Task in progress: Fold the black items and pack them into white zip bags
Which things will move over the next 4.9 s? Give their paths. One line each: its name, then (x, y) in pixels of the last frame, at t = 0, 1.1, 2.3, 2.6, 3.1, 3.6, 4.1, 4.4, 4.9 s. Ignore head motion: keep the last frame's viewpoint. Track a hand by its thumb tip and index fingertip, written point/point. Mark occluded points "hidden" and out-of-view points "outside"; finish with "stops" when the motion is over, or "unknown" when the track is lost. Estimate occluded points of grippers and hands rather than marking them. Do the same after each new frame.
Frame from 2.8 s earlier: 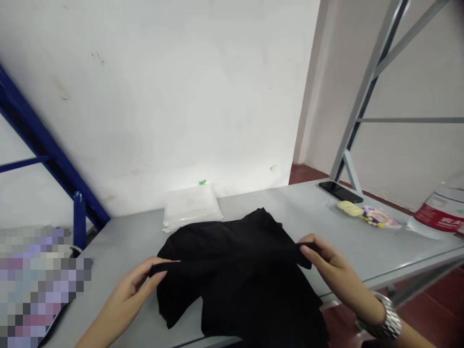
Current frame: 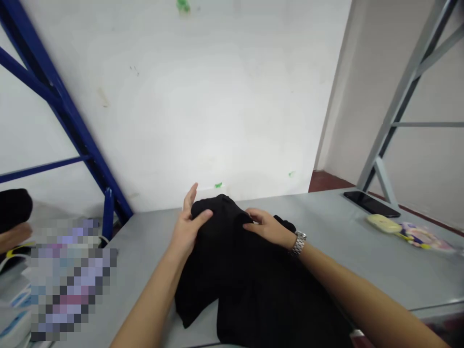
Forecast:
black fabric garment: (221, 227) (247, 229) (240, 224) (239, 223) (240, 227) (249, 217) (250, 208) (261, 204) (266, 204)
white zip bag: (209, 207) (209, 207) (209, 208) (207, 211) (218, 207) (237, 206) (253, 207) (262, 201) (264, 201)
left hand: (210, 209)/(211, 203) (230, 215)/(237, 225) (200, 211)/(203, 214) (218, 221)/(221, 220) (228, 218)/(230, 221) (244, 232)/(249, 232) (241, 250)/(244, 242) outside/(253, 320) (244, 311)/(249, 301)

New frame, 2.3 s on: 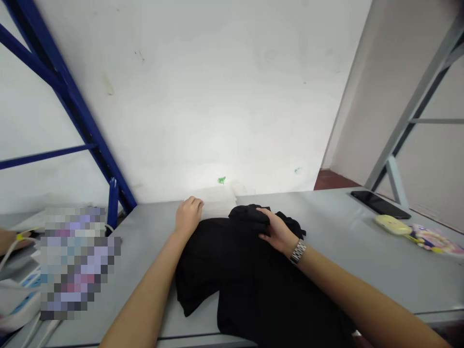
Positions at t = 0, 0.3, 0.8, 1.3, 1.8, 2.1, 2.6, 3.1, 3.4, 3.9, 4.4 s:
black fabric garment: (244, 218) (242, 217) (243, 221) (253, 212) (254, 203) (264, 200) (270, 200) stops
black fabric garment: hidden hidden hidden hidden hidden (243, 266) (248, 266) (250, 264) (245, 252) (244, 241) (245, 238)
white zip bag: (212, 201) (211, 204) (222, 200) (242, 200) (257, 202) (266, 197) stops
left hand: (203, 204)/(206, 207) (221, 214)/(224, 213) (231, 212)/(233, 215) (247, 227)/(253, 227) (244, 244)/(247, 236) outside/(254, 313) (246, 304)/(251, 294) (195, 285)/(198, 273) (198, 271)/(198, 270) (209, 225)/(208, 219) (196, 239)/(202, 237)

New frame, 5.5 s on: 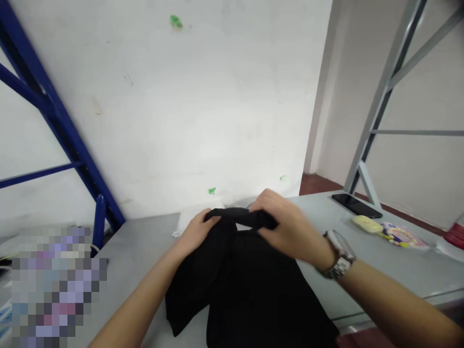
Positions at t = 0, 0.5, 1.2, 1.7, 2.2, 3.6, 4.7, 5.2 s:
black fabric garment: (221, 222) (211, 237) (231, 243) (231, 229) (226, 229) (237, 229) (237, 231) (244, 228)
white zip bag: (192, 217) (192, 217) (192, 217) (200, 216) (213, 210) (221, 217) (232, 219) (235, 219)
right hand: (260, 220)/(250, 220) (222, 245)/(229, 203) (235, 228)/(232, 229) (234, 230)/(232, 224) (230, 230)/(229, 222) (230, 227)/(229, 207) (229, 227)/(227, 217) (248, 207)/(239, 209)

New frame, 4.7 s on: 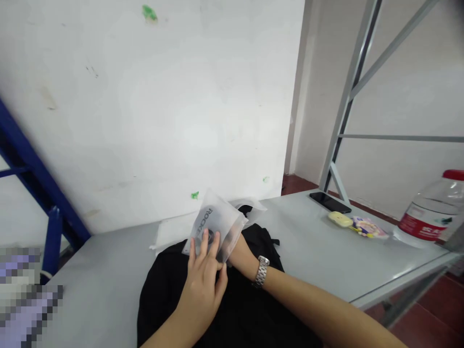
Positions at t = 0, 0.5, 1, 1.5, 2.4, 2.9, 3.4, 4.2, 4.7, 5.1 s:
black fabric garment: (221, 240) (229, 236) (222, 242) (233, 216) (240, 205) stops
black fabric garment: hidden hidden hidden hidden (217, 292) (229, 268) (216, 258) (224, 264) (227, 257) (208, 256)
white zip bag: (215, 227) (218, 226) (211, 233) (226, 210) (239, 206) stops
left hand: (222, 268)/(226, 275) (199, 239)/(194, 229) (195, 239)/(187, 250) (200, 239)/(201, 246) unknown
right hand: (212, 236)/(211, 225) (232, 212)/(223, 215) (226, 219)/(222, 214) (233, 199)/(231, 195) outside/(272, 329) (266, 257)/(262, 254) (256, 232)/(247, 226) (264, 277)/(256, 252) (258, 230)/(257, 223) (228, 231)/(220, 240)

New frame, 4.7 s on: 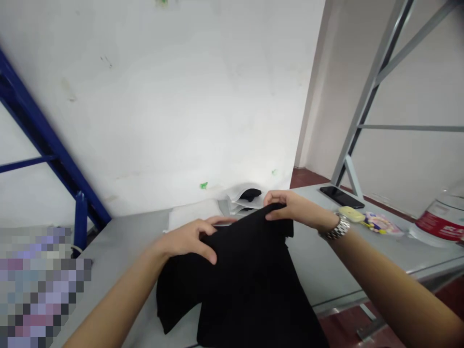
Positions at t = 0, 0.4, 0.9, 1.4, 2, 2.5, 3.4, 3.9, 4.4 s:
black fabric garment: (236, 242) (217, 241) (216, 225) (226, 240) (233, 224) (225, 224) (237, 222) (236, 220) (247, 182)
white zip bag: (194, 215) (194, 215) (194, 215) (194, 215) (193, 216) (200, 210) (210, 213) (228, 212) (252, 185)
left hand: (223, 261)/(227, 255) (220, 223)/(222, 209) (216, 232)/(211, 207) (215, 225)/(217, 230) (196, 228)/(195, 225) (193, 223)/(196, 226) (221, 237)/(222, 246) (237, 251)/(244, 258) (232, 341)/(238, 281)
right hand: (265, 220)/(265, 213) (236, 218)/(228, 227) (224, 231)/(218, 224) (232, 227)/(228, 222) (235, 222)/(236, 219) (229, 227)/(229, 217) (231, 221)/(238, 211) (227, 217)/(225, 213) (243, 174)/(242, 173)

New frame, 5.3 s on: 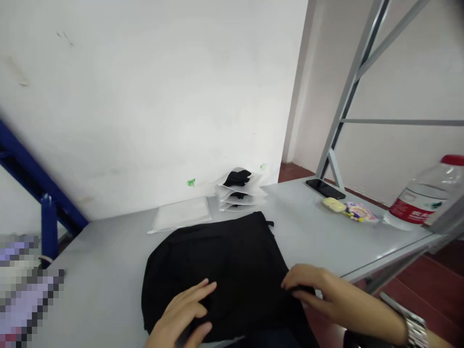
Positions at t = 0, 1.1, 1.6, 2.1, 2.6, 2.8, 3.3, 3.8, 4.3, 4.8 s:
black fabric garment: (218, 276) (219, 251) (218, 266) (219, 261) (217, 257) (199, 267) (183, 284) (207, 226) (220, 239) (211, 233)
right hand: (294, 288)/(283, 291) (270, 225)/(264, 227) (276, 261)/(266, 241) (273, 256)/(272, 241) (262, 209)/(261, 197) (228, 225)/(218, 208) (200, 265)/(198, 230) (233, 206)/(217, 208) (226, 231)/(219, 220) (222, 232)/(214, 221)

